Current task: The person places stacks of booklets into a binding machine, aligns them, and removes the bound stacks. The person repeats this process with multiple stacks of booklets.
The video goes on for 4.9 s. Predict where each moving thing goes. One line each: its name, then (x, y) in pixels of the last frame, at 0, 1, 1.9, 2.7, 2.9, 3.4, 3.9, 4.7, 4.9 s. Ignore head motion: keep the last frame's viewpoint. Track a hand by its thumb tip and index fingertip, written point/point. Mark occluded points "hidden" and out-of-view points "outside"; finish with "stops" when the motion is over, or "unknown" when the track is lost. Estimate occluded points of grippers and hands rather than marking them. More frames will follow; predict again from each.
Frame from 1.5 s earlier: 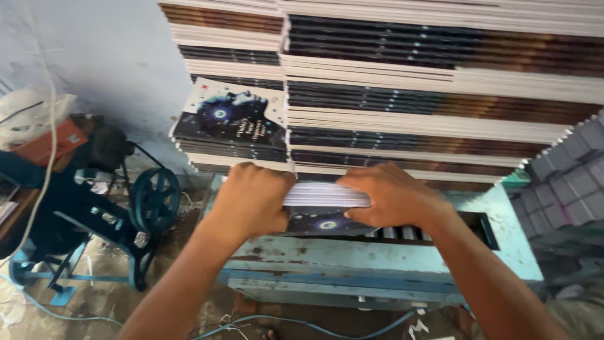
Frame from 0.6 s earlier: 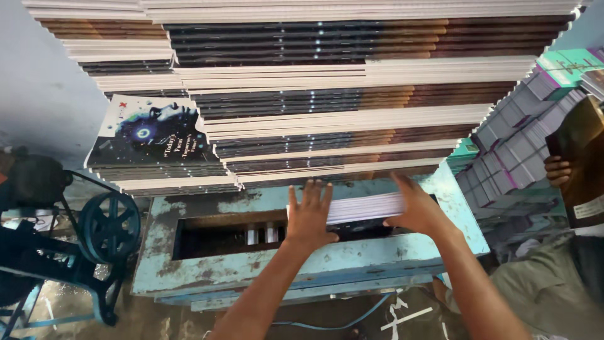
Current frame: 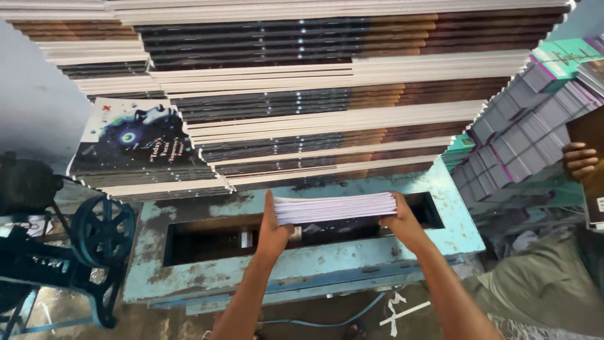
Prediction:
stack of booklets with dark illustrated covers: (335, 215) (347, 213) (357, 214) (346, 214) stops
left hand: (292, 229)/(270, 192) (350, 221)/(343, 202) (356, 220)/(353, 204) (344, 221)/(339, 204) (343, 221)/(338, 204) (344, 221)/(339, 204) (342, 223)/(337, 204) stops
right hand: (384, 222)/(383, 192) (398, 212)/(401, 186) (435, 279)/(444, 276) (350, 298)/(344, 295) (349, 295)/(338, 294) (345, 287)/(336, 284) (361, 252)/(354, 246) (345, 228)/(352, 198) (345, 227)/(349, 195)

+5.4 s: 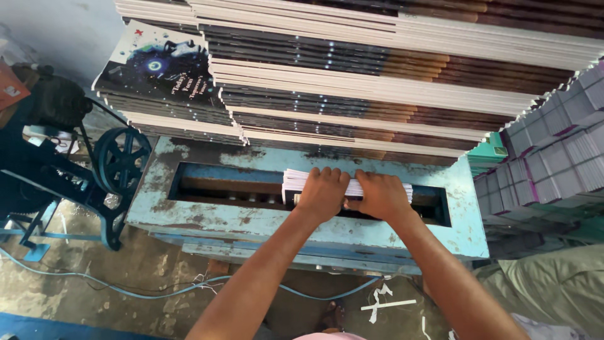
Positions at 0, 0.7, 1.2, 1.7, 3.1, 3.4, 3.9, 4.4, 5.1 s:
left hand: (345, 201)/(341, 184) (329, 206)/(317, 178) stops

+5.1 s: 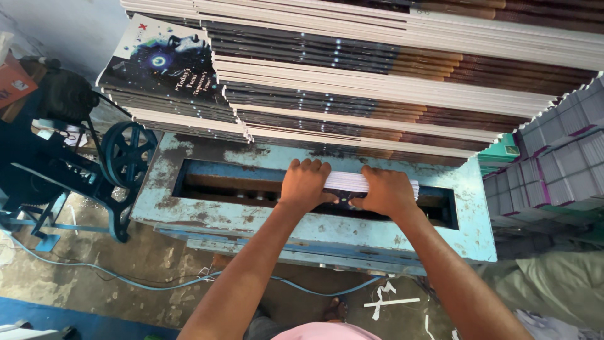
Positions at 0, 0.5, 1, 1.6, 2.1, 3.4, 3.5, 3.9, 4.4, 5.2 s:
stack of booklets with dark illustrated covers: (351, 188) (351, 188) (351, 187) (352, 188) (352, 188) (352, 188) (352, 188) (352, 188) (352, 188) (365, 206)
left hand: (333, 203)/(322, 174) (333, 203)/(322, 174) (333, 203)/(322, 174) (334, 203)/(322, 173) (334, 204)/(322, 174) (334, 202)/(322, 175) (333, 203)/(322, 174) (334, 204)/(322, 173) (333, 203)/(322, 175) (346, 173)/(344, 186)
right hand: (353, 204)/(366, 178) (353, 203)/(367, 180) (353, 203)/(366, 179) (353, 204)/(366, 179) (353, 204)/(367, 180) (353, 204)/(366, 179) (353, 204)/(366, 179) (353, 204)/(366, 180) (353, 205)/(364, 180) (409, 203)/(401, 186)

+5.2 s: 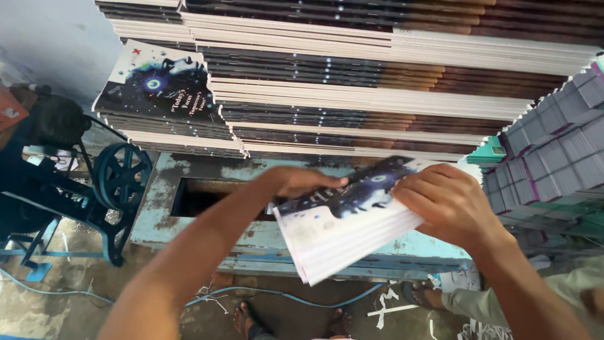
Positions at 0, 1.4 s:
stack of booklets with dark illustrated covers: (363, 212) (442, 245)
left hand: (343, 182)/(341, 194) (414, 241)/(396, 234)
right hand: (405, 208)/(397, 192) (482, 236)/(464, 242)

